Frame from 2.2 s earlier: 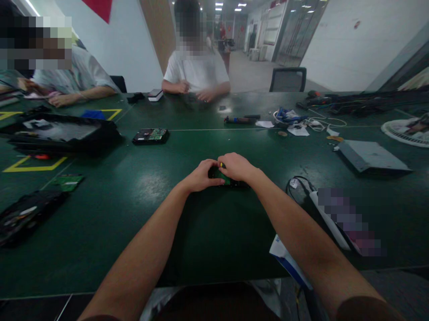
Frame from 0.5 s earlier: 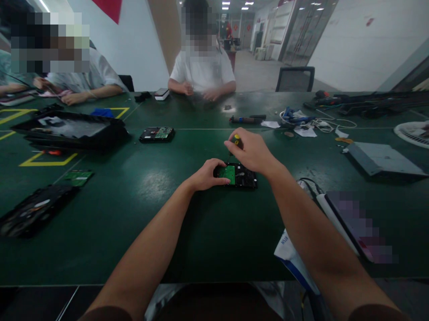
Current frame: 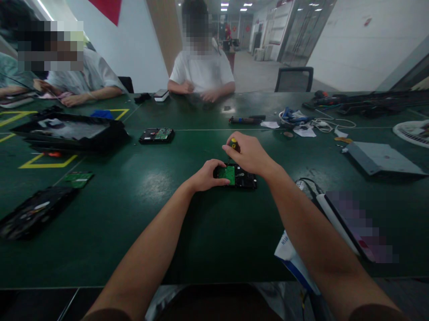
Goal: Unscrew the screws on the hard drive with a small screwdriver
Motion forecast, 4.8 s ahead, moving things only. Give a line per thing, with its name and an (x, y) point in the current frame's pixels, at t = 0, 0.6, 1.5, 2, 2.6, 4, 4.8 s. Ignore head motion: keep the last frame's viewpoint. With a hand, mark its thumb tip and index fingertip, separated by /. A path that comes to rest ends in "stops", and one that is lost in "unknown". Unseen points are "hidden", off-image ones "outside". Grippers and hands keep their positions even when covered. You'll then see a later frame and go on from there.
right hand: (225, 145)/(228, 146) (225, 145)/(228, 146) (224, 146)/(228, 146) (225, 147)/(227, 146) (222, 150)/(222, 147) (224, 141)/(222, 148) (232, 134)/(225, 144)

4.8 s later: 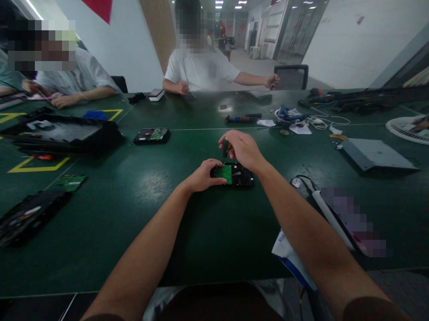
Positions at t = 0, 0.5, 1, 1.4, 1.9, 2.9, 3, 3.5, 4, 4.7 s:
right hand: (227, 133)/(221, 143) (227, 134)/(222, 144) (227, 133)/(221, 141) (220, 136)/(222, 145) (220, 140)/(222, 147) (221, 135)/(218, 145) (222, 135)/(215, 142) (222, 138)/(221, 144) (220, 141)/(224, 146) (219, 139)/(222, 143)

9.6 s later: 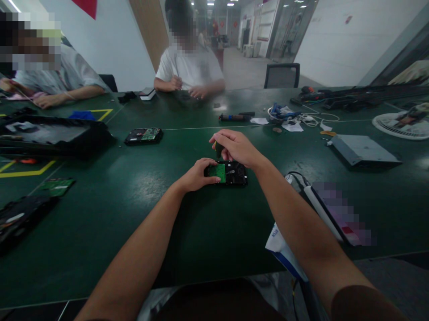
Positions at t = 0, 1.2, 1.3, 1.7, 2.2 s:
small screwdriver with green and yellow handle: (219, 151) (224, 141) (227, 129) (334, 25) (371, 211)
right hand: (214, 134)/(212, 142) (225, 116)/(221, 126) (234, 105)/(232, 109) unknown

